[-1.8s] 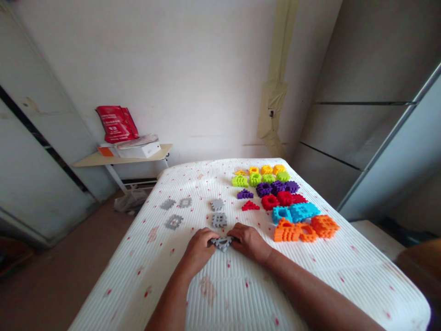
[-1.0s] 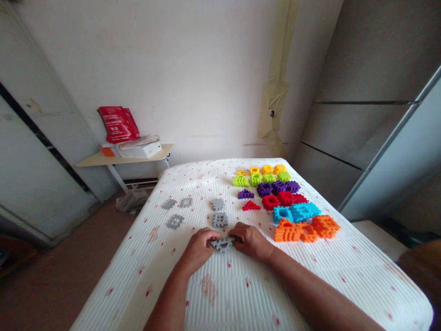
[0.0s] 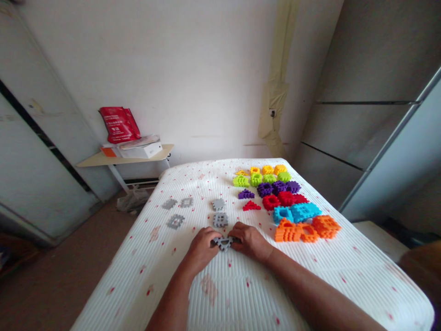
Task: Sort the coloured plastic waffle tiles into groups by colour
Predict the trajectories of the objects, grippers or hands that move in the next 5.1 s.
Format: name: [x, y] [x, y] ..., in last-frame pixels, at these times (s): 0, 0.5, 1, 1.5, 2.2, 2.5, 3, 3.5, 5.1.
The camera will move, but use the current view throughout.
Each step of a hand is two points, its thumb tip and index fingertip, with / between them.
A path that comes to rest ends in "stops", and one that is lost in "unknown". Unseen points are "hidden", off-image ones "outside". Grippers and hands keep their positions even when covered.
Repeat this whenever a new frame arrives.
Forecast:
grey square lattice tile: [176, 222] [176, 222] [181, 223] [181, 222] [206, 222] [211, 221] [220, 216] stops
grey square lattice tile: [187, 202] [187, 202] [187, 202] [187, 202] [187, 202] [187, 202] [187, 202] [187, 202] [189, 216]
left hand: [216, 245]/[223, 240] [188, 229]/[195, 224] [181, 231]/[182, 228] [180, 226]/[183, 225] [199, 221]/[197, 223] [204, 221]/[204, 224] [195, 219]/[196, 222] [193, 218]/[192, 214] [189, 212]/[185, 210]
right hand: [232, 245]/[229, 242] [236, 245]/[230, 239] [238, 244]/[230, 238] [239, 244]/[230, 239] [222, 233]/[218, 217] [214, 229]/[210, 213] [224, 225]/[220, 214] [223, 225]/[222, 213] [228, 215]/[228, 220]

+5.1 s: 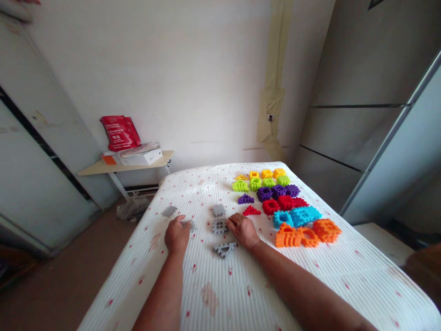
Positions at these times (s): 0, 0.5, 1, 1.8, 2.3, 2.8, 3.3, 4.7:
grey square lattice tile: [189, 223] [188, 232] [207, 235] [215, 230] [215, 231] [217, 230] [217, 229] [218, 227]
left hand: [189, 219]/[184, 217] [183, 226]/[182, 223] [201, 228]/[198, 227] [210, 236]/[213, 221] [212, 238]/[216, 223] [211, 237]/[216, 223] [210, 236]/[216, 224] [208, 232]/[212, 222]
right hand: [228, 221]/[228, 226] [223, 226]/[222, 219] [211, 249]/[210, 224] [221, 242]/[219, 224] [222, 237]/[219, 225] [224, 237]/[218, 223] stops

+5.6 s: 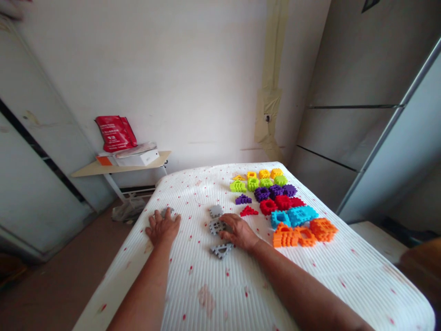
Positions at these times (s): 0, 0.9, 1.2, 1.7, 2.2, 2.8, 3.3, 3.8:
solid grey square tile: [167, 212] [168, 217] [174, 230] [187, 227] [206, 237] [224, 208] [222, 204] [215, 207]
left hand: [177, 214]/[169, 210] [172, 217]/[166, 214] [168, 221]/[168, 222] [189, 230]/[182, 220] [203, 236]/[198, 234] [192, 233]/[192, 234] [186, 232]/[186, 234] [184, 232]/[185, 234]
right hand: [221, 234]/[218, 221] [221, 234]/[218, 220] [223, 227]/[220, 215] [220, 231]/[216, 220] [204, 253]/[205, 224] [223, 217]/[222, 200] [224, 211]/[220, 199] [220, 213]/[213, 203]

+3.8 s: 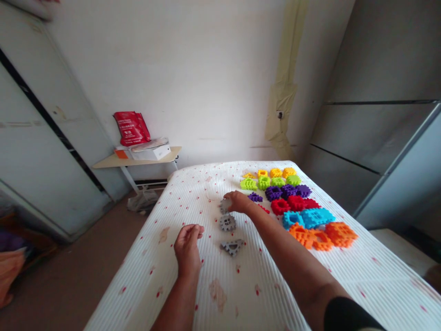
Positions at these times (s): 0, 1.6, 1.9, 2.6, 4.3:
stack of grey lattice tiles: [227, 225] [227, 225] [230, 223] [239, 229] hidden
orange waffle tiles: [322, 237] hidden [301, 237] [260, 274] [281, 250]
light blue waffle tiles: [309, 219] hidden [291, 217] [251, 241] [266, 226]
red waffle tiles: [295, 204] [295, 204] [286, 204] [245, 210] [247, 209]
purple waffle tiles: [287, 192] [287, 192] [281, 191] [271, 189] [264, 197]
lime green waffle tiles: [270, 183] [270, 183] [270, 183] [270, 183] [252, 185]
yellow waffle tiles: [271, 173] [271, 173] [271, 173] [271, 173] [262, 175]
left hand: [197, 226]/[198, 228] [216, 205]/[211, 196] [228, 208]/[223, 201] [236, 209]/[231, 202] unknown

